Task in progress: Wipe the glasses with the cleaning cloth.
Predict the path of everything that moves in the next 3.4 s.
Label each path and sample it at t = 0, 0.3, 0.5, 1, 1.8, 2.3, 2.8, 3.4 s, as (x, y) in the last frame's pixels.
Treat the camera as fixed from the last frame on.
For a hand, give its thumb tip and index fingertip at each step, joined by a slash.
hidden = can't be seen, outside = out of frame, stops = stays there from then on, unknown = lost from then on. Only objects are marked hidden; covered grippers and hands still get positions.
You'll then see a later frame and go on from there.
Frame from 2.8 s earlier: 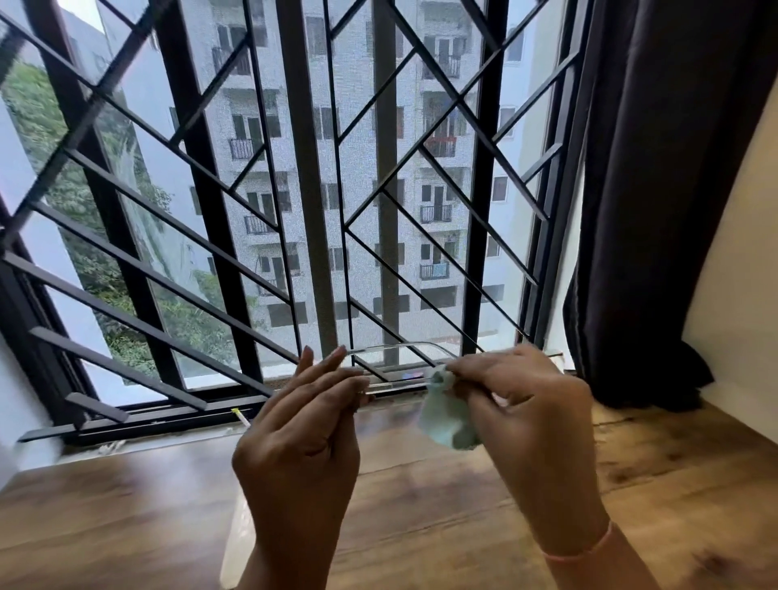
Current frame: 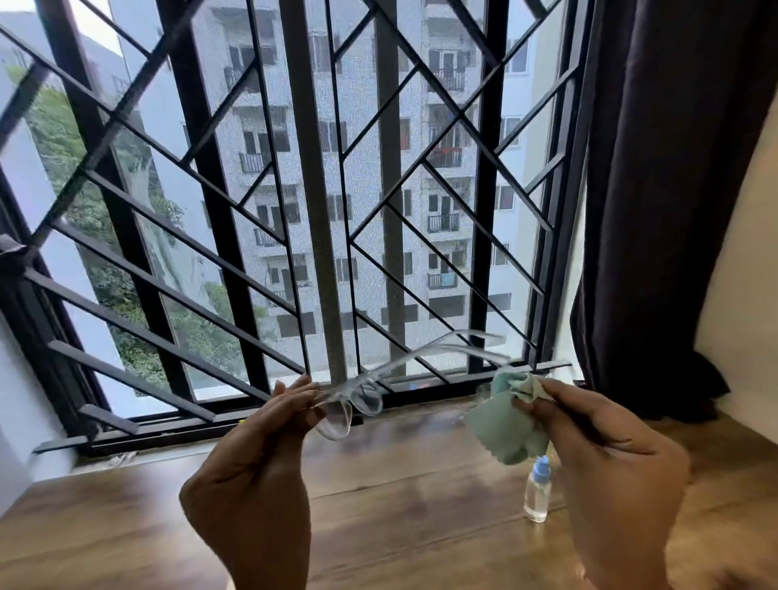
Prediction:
clear-framed eyeglasses: hidden (391, 417) (412, 430) (412, 466) (419, 465) (412, 462) (422, 484) (399, 455)
light green cleaning cloth: (507, 418) (514, 396) (486, 400) (506, 473) (557, 360) (495, 427) (536, 384) (548, 413)
right hand: (521, 397)/(537, 373) (524, 393)/(537, 367) (505, 408)/(505, 375) (535, 511)/(507, 441) (578, 353)/(596, 316) (503, 431)/(510, 400) (555, 387)/(555, 336) (563, 425)/(557, 386)

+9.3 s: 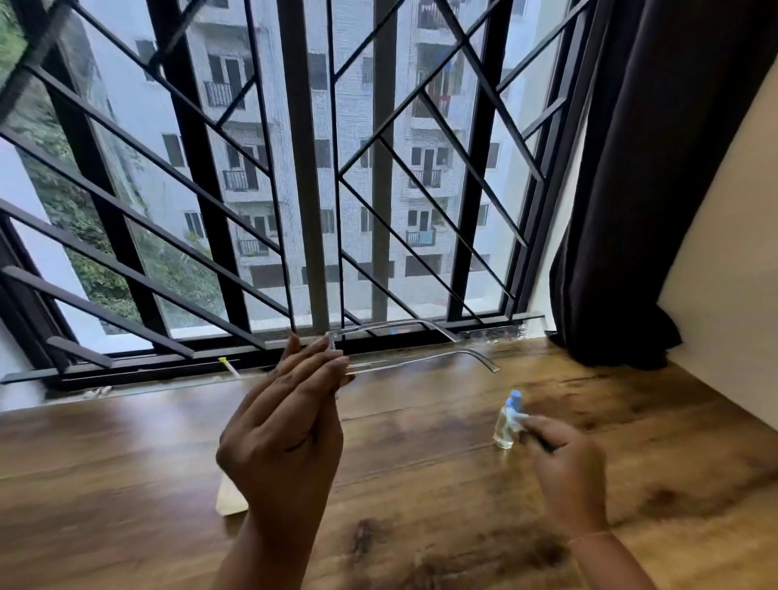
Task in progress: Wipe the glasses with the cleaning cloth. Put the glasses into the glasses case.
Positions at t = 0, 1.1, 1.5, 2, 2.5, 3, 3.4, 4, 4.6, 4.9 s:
clear-framed eyeglasses: (346, 350) (388, 362) (391, 362) (387, 402) (393, 367) (393, 361) (395, 365) (394, 367) (403, 366) (397, 367)
light green cleaning cloth: (517, 422) (491, 477) stops
left hand: (335, 369)/(343, 363) (330, 368)/(325, 347) (334, 359)/(332, 339) (334, 414)/(337, 397) (342, 361)/(339, 344) (334, 355)/(332, 339) (335, 359)/(336, 343) (331, 361)/(333, 348) (334, 358)/(322, 331) (355, 346)/(358, 341)
right hand: (515, 460)/(509, 437) (454, 363)/(459, 334) (451, 354)/(450, 335) (437, 398)/(433, 379) (447, 357)/(442, 345) (448, 351)/(444, 336) (448, 352)/(439, 342) (441, 358)/(435, 342) (449, 356)/(444, 348) (445, 361)/(440, 352)

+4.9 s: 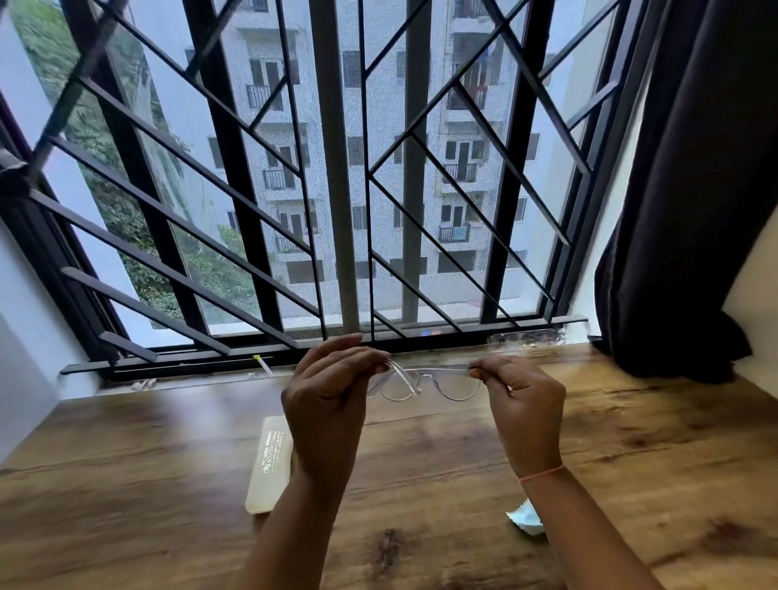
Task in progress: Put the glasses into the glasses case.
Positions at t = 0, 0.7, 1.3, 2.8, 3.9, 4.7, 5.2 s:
clear-framed eyeglasses: (425, 377) (438, 379) (442, 372) (422, 403) (415, 440) stops
left hand: (382, 355)/(384, 350) (414, 360)/(427, 367) (423, 359)/(429, 355) (367, 433)/(373, 401) (370, 471)/(372, 429) (373, 466)/(371, 433) (366, 467)/(363, 435)
right hand: (478, 371)/(472, 361) (476, 372)/(470, 359) (479, 369)/(473, 355) (470, 402)/(469, 398) (456, 432)/(452, 423) (461, 438)/(454, 422) (465, 434)/(461, 417)

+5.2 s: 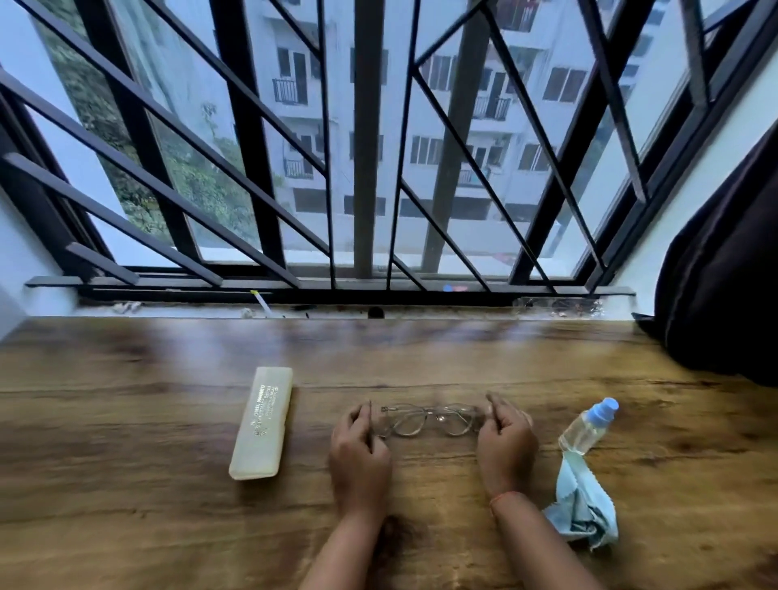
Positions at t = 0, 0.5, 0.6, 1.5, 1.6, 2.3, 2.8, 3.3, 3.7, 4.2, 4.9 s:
clear-framed eyeglasses: (430, 418) (430, 418) (430, 418) (430, 418) (430, 418) (430, 418) (430, 418) (430, 418) (430, 418) (430, 418) (434, 394)
cream plastic glasses case: (261, 422) (261, 422) (261, 422) (416, 363) (418, 365) (408, 367) (412, 366) (413, 358) stops
left hand: (370, 438)/(370, 402) (291, 460)/(241, 443) (296, 460)/(235, 445) (376, 389)/(362, 337) (376, 391)/(364, 343) (372, 390)/(355, 339) (369, 389)/(360, 350) (368, 389)/(359, 342) (370, 390)/(361, 343) (372, 390)/(363, 345) (367, 389)/(359, 338)
right hand: (489, 414)/(485, 394) (301, 362)/(300, 348) (294, 366)/(294, 353) (465, 376)/(468, 362) (465, 377)/(469, 362) (421, 401)/(416, 373) (414, 361)/(414, 347) (409, 331)/(411, 331) (447, 362)/(446, 350) (489, 415)/(472, 401) (489, 388)/(478, 370)

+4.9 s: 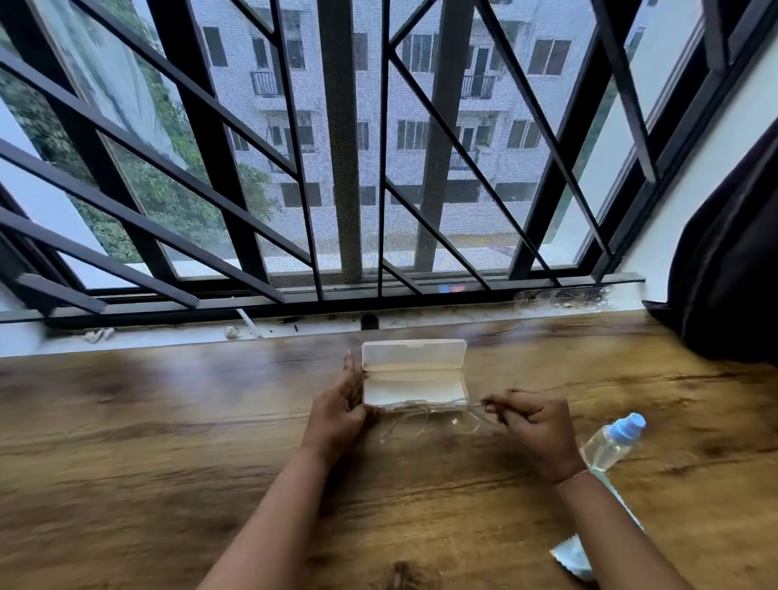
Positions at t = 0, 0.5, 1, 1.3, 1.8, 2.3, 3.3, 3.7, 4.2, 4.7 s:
clear-framed eyeglasses: (438, 417) (415, 381) (415, 386) (414, 387) (415, 386) (415, 387) (415, 387) (415, 387) (415, 387) hidden
left hand: (364, 412)/(352, 355) (364, 414)/(352, 355) (367, 414)/(354, 358) (364, 414)/(355, 357) (364, 414)/(354, 357) (369, 417)/(353, 359) (370, 412)/(358, 359) (369, 411)/(359, 356) (368, 413)/(364, 365) (369, 408)/(371, 364)
right hand: (498, 404)/(485, 385) (476, 372)/(465, 359) (470, 376)/(459, 368) (467, 379)/(459, 368) (469, 382)/(460, 369) (473, 376)/(469, 363) (469, 397)/(470, 374) (469, 400)/(469, 374) (471, 387)/(472, 362) (464, 393)/(462, 372)

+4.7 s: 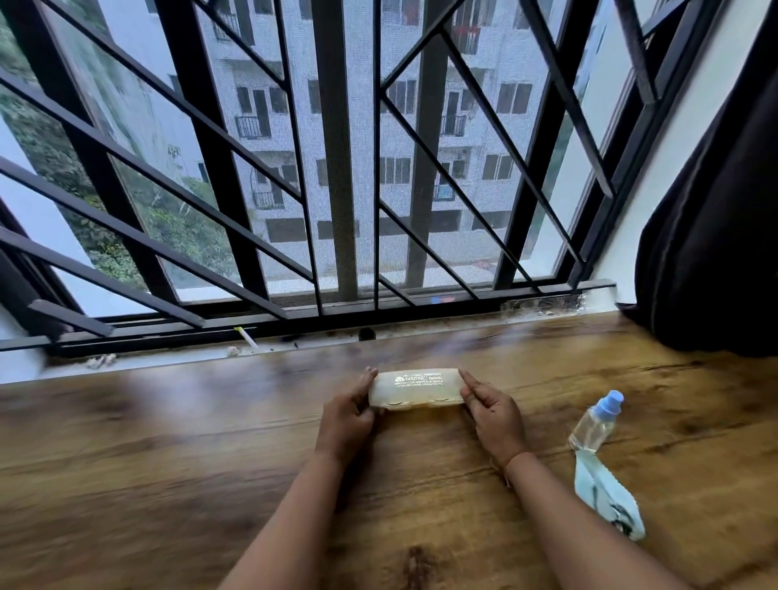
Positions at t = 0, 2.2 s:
cream plastic glasses case: (416, 388) (291, 491)
left hand: (373, 410)/(373, 369) (287, 574)/(268, 496)
right hand: (461, 390)/(458, 371) (312, 433)/(303, 420)

